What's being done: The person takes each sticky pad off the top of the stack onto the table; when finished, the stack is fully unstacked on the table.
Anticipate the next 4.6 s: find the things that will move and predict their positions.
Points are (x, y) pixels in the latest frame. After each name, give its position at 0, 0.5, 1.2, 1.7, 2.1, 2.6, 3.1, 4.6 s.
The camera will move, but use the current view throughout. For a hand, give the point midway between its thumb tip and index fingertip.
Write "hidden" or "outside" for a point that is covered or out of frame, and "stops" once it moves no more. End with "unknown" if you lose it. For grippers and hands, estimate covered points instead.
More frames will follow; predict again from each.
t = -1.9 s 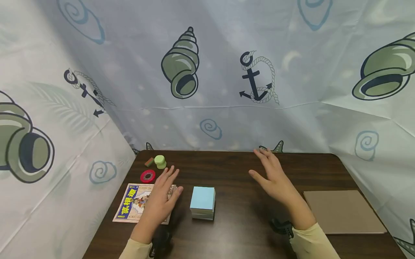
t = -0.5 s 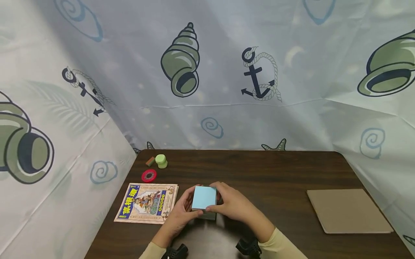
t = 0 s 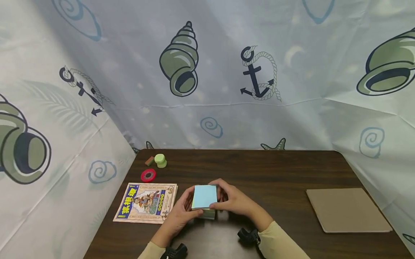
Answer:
blue sticky pad: (205, 196) (210, 191) (222, 172) (225, 167) (221, 166) stops
right hand: (204, 195) (209, 189) (226, 170) (226, 171) (222, 171) (220, 174) (220, 173) (201, 196)

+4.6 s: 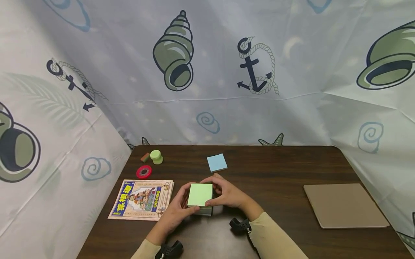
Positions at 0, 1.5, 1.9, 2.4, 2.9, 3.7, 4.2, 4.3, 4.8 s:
green sticky pad: (200, 195) (216, 173) (222, 167) (237, 157) (241, 159) stops
right hand: (198, 193) (217, 167) (222, 164) (235, 158) (239, 159) (238, 165) (238, 163) (237, 163) (221, 163)

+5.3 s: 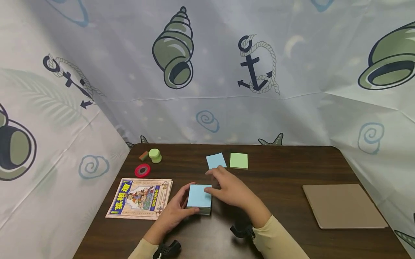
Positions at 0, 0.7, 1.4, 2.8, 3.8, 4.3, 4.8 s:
blue sticky pad: (199, 196) (200, 195) (204, 192) (246, 165) (262, 163) stops
right hand: (200, 182) (197, 197) (201, 192) (242, 161) (260, 159) (257, 162) (257, 162)

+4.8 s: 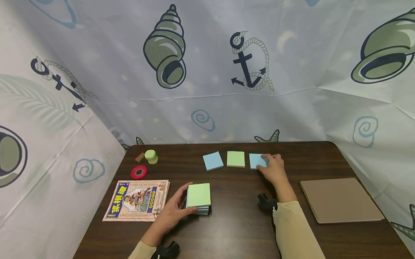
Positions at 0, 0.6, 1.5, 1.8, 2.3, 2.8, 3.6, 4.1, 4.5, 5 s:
green sticky pad: (199, 194) (199, 194) (199, 194) (199, 194) (200, 195) (200, 194) (217, 188) (225, 174) (220, 178) (219, 178)
right hand: (254, 160) (247, 155) (205, 177) (199, 186) (197, 195) (198, 192) (213, 182) (222, 172) (216, 177) (214, 179)

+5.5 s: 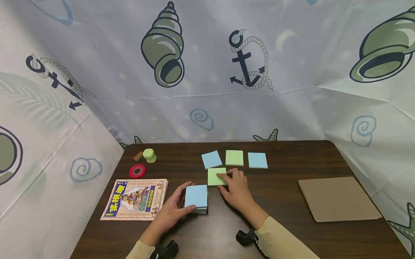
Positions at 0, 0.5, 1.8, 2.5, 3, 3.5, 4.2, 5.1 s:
blue sticky pad: (196, 196) (196, 196) (196, 196) (201, 194) (221, 187) (237, 182) (239, 180) (238, 178)
right hand: (212, 180) (212, 177) (196, 194) (201, 192) (221, 184) (234, 177) (235, 177) (231, 177)

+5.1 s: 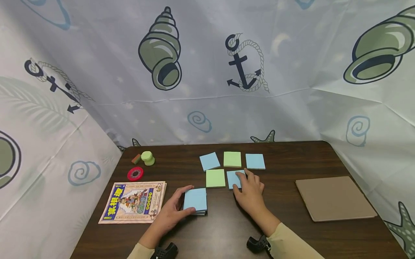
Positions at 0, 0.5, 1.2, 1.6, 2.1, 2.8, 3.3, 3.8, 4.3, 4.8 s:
blue sticky pad: (195, 199) (195, 199) (195, 199) (195, 199) (195, 199) (206, 196) (210, 199) (234, 190) (259, 181) (262, 180)
right hand: (229, 178) (229, 178) (218, 184) (204, 196) (203, 201) (208, 196) (210, 194) (235, 180) (258, 170) (258, 173)

